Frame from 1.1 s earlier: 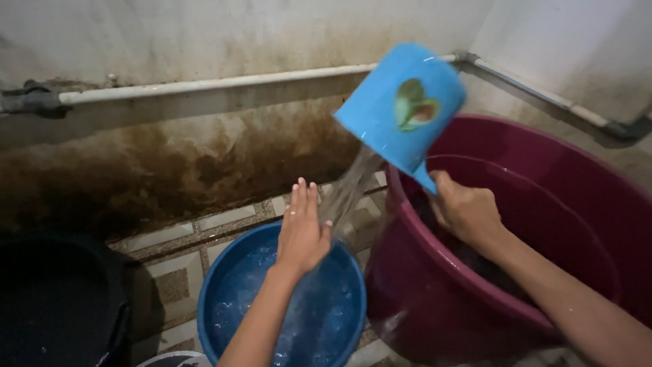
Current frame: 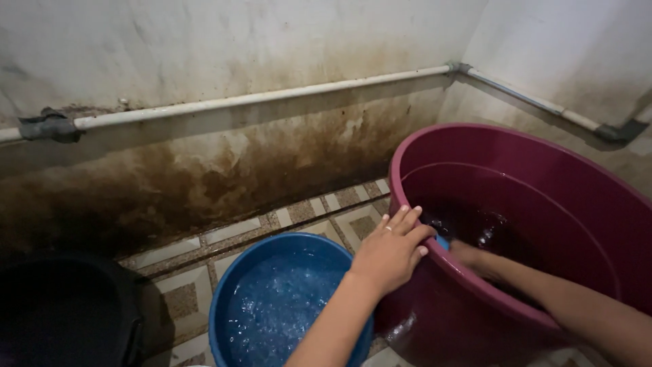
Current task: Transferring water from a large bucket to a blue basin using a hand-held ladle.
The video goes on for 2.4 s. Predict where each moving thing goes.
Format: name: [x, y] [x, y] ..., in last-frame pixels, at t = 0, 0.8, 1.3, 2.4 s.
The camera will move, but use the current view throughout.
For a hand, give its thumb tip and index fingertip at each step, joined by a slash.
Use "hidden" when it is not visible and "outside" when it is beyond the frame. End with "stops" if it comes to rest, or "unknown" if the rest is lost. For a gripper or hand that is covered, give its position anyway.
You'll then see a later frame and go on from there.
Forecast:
light blue plastic ladle with sticker: [441, 243] [500, 249] [427, 219] [420, 135]
left hand: [426, 250]/[431, 231] [424, 247]/[428, 230] [424, 249]/[430, 228] [303, 241]/[296, 220]
right hand: [436, 234]/[441, 245] [466, 262]/[466, 261] [435, 232]/[435, 241] [434, 198]/[444, 200]

